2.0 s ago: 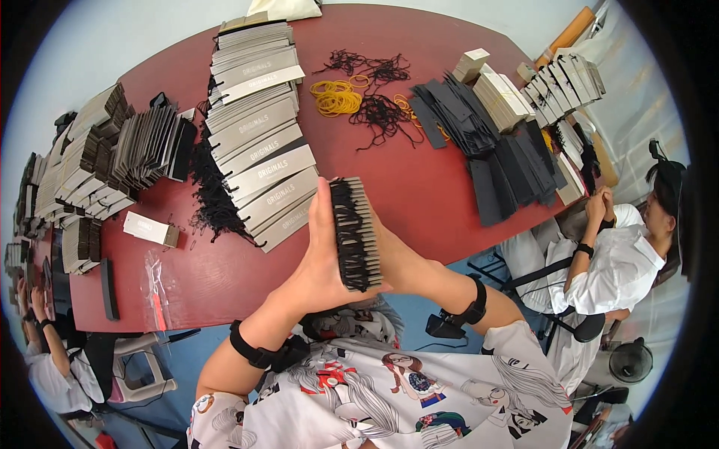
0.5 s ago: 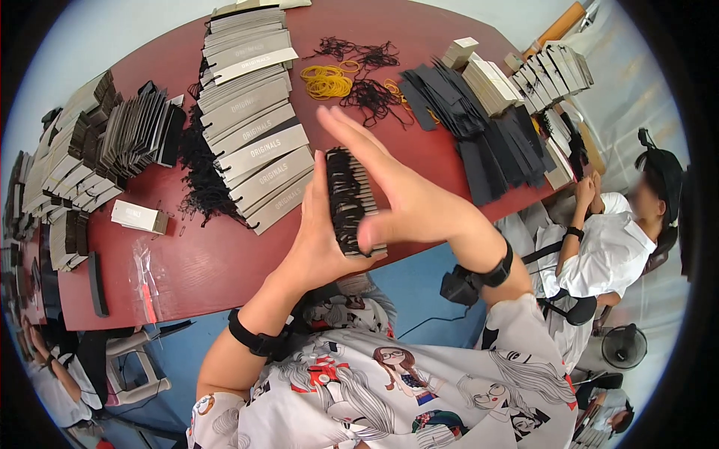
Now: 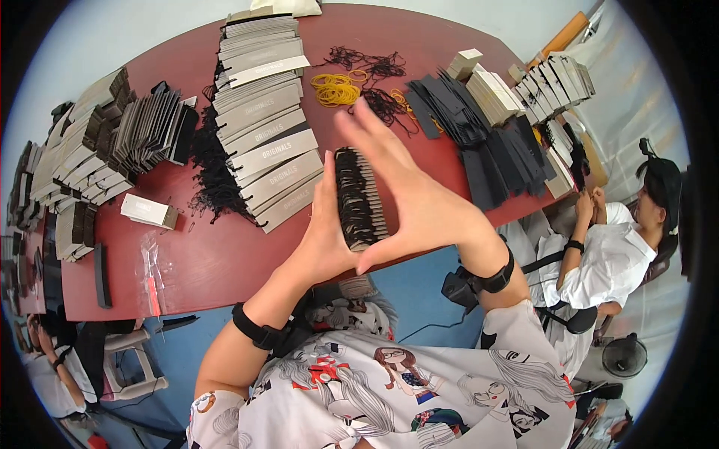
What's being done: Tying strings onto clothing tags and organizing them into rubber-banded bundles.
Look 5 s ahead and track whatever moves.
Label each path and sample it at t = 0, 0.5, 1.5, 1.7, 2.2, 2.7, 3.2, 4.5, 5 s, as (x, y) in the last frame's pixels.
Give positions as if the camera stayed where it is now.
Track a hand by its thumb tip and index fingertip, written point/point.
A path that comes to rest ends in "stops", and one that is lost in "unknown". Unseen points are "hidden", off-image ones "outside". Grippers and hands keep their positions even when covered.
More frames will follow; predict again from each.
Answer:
stack of grey tags with black strings: (359, 199) (362, 201) (365, 202) (365, 200) (365, 210) (187, 288) (189, 297) (147, 214) (139, 188)
yellow rubber band: hidden hidden hidden hidden hidden hidden hidden (182, 251) (148, 221)
left hand: (386, 254)/(323, 155) (382, 263)/(324, 158) (379, 254)/(330, 154) (376, 248)/(329, 152) (375, 262)/(329, 163) (253, 320)/(224, 280) (242, 333)/(214, 299) (187, 230)/(102, 204) (177, 193)/(104, 174)
right hand: (361, 271)/(346, 116) (354, 262)/(351, 138) (355, 264)/(358, 134) (356, 259)/(364, 134) (359, 276)/(361, 146) (370, 81)/(370, 77) (393, 37)/(386, 37) (219, 300)/(224, 253) (214, 252)/(155, 238)

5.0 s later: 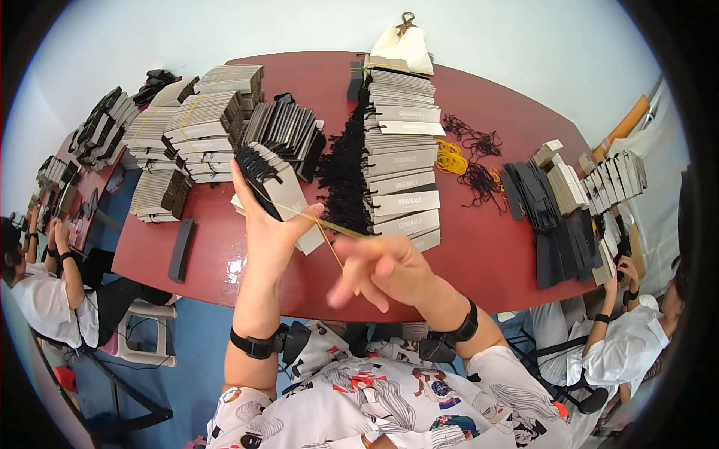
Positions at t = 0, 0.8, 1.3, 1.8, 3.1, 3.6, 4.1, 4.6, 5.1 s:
stack of grey tags with black strings: (275, 189) (330, 207) (340, 245) (299, 244) (152, 176) (151, 187) (147, 184) (153, 187) (153, 187)
yellow rubber band: (324, 228) (372, 213) (346, 254) (297, 254) (153, 169) (146, 182) (142, 180) (148, 182) hidden
left hand: (318, 208)/(234, 160) (313, 223)/(315, 176) (313, 247)/(362, 230) (299, 267)/(299, 203) (138, 181)/(144, 172) (136, 192)/(141, 190) (126, 189)/(138, 183) (115, 209)/(118, 206) (272, 301)/(255, 246)
right hand: (390, 272)/(319, 244) (346, 237)/(349, 175) (360, 199)/(339, 216) (352, 207)/(345, 202) (172, 201)/(170, 146) (163, 206)/(154, 171) (156, 204)/(150, 171) (202, 275)/(182, 245) (405, 250)/(401, 226)

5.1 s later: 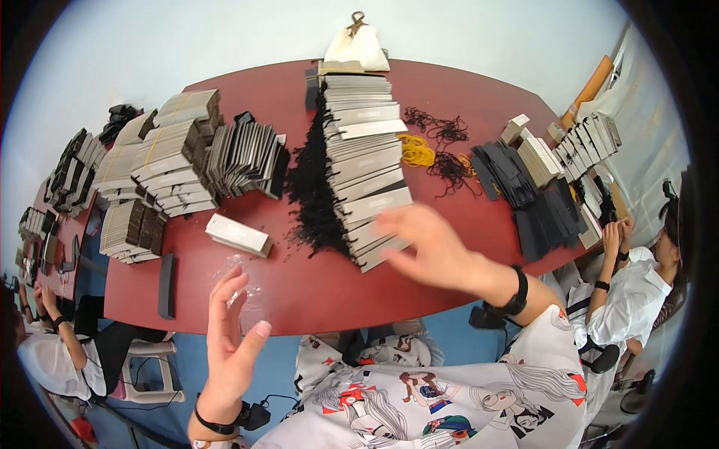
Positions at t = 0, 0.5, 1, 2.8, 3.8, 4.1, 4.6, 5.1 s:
stack of grey tags with black strings: (361, 101) (361, 101) (361, 101) (361, 106) (358, 107) (358, 107) (356, 93) (377, 72)
single grey ORIGINALS tag: (372, 128) (379, 130) (372, 132) (363, 131) (362, 133) (362, 132) (358, 113) (378, 94)
left hand: (263, 326)/(237, 275) (359, 134)/(348, 113) (350, 144)/(347, 129) (349, 140)/(320, 93) unknown
right hand: (387, 254)/(379, 231) (367, 103)/(368, 73) (394, 133)/(405, 140) (384, 134)/(373, 79) (384, 135)/(376, 88) (383, 137)/(378, 91) (384, 112)/(375, 73) (428, 98)/(400, 44)

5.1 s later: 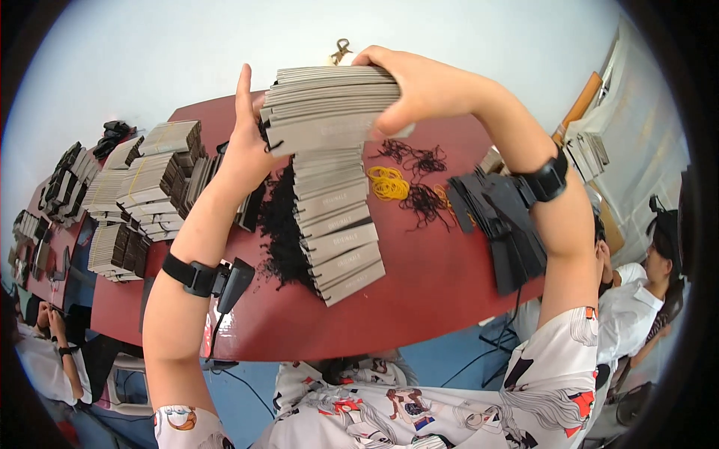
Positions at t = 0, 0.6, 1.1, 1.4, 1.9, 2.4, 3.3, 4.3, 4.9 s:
stack of grey tags with black strings: (329, 109) (425, 294) (419, 290) stops
single grey ORIGINALS tag: (331, 131) hidden hidden hidden hidden hidden (425, 321) hidden hidden
left hand: (301, 139)/(245, 68) (373, 317)/(391, 261) (298, 273)/(303, 218) (149, 173)/(149, 148) (233, 362)/(210, 340) (213, 363)/(184, 358) (405, 332)/(407, 281) (381, 338)/(394, 318) (384, 325)/(395, 309)
right hand: (379, 134)/(358, 77) (444, 317)/(440, 263) (439, 320)/(439, 253) (439, 317)/(435, 253) (440, 318)/(436, 258) (440, 318)/(436, 257) (429, 334)/(439, 260) (426, 339)/(433, 316) (438, 335)/(437, 322)

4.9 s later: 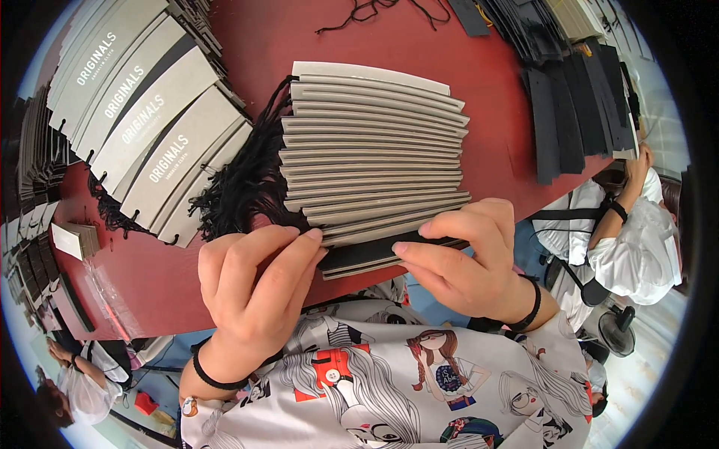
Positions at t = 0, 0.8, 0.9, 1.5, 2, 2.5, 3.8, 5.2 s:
left hand: (304, 251)/(312, 232) (301, 250)/(302, 239) (300, 257)/(303, 246) (295, 233)/(294, 216) (278, 206)/(280, 188) (286, 226)/(290, 212) (272, 188)/(276, 170) (278, 149)/(283, 127)
right hand: (414, 259)/(410, 250) (415, 256)/(413, 219) (415, 259)/(411, 219) (412, 269)/(409, 230) (414, 259)/(413, 208) (409, 249)/(418, 192) (412, 252)/(402, 189) (409, 259)/(396, 176)

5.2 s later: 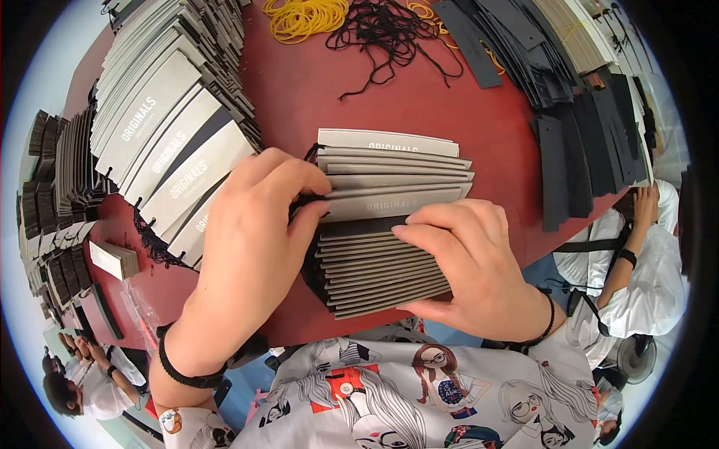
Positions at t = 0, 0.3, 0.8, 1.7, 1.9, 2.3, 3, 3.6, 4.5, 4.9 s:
stack of grey tags with black strings: (390, 230) (389, 238) (383, 246) (381, 259) (380, 262) (381, 262) (383, 264) (379, 270) (389, 260) (386, 261)
single grey ORIGINALS tag: hidden hidden hidden hidden hidden hidden hidden hidden (236, 248) (133, 246)
left hand: (303, 207)/(308, 189) (318, 211)/(320, 185) (314, 220)/(316, 197) (315, 223)/(321, 195) (315, 229)/(322, 201) (300, 206)/(320, 179) (319, 204)/(330, 175) (320, 234)/(334, 205) (226, 284)/(205, 271) (149, 304)/(140, 296)
right hand: (417, 303)/(404, 236) (417, 301)/(403, 234) (414, 300)/(403, 220) (402, 314)/(390, 230) (403, 316)/(388, 234) (407, 311)/(390, 231) (409, 322)/(391, 241) (409, 318)/(385, 217) (420, 306)/(396, 207) (415, 304)/(390, 206)

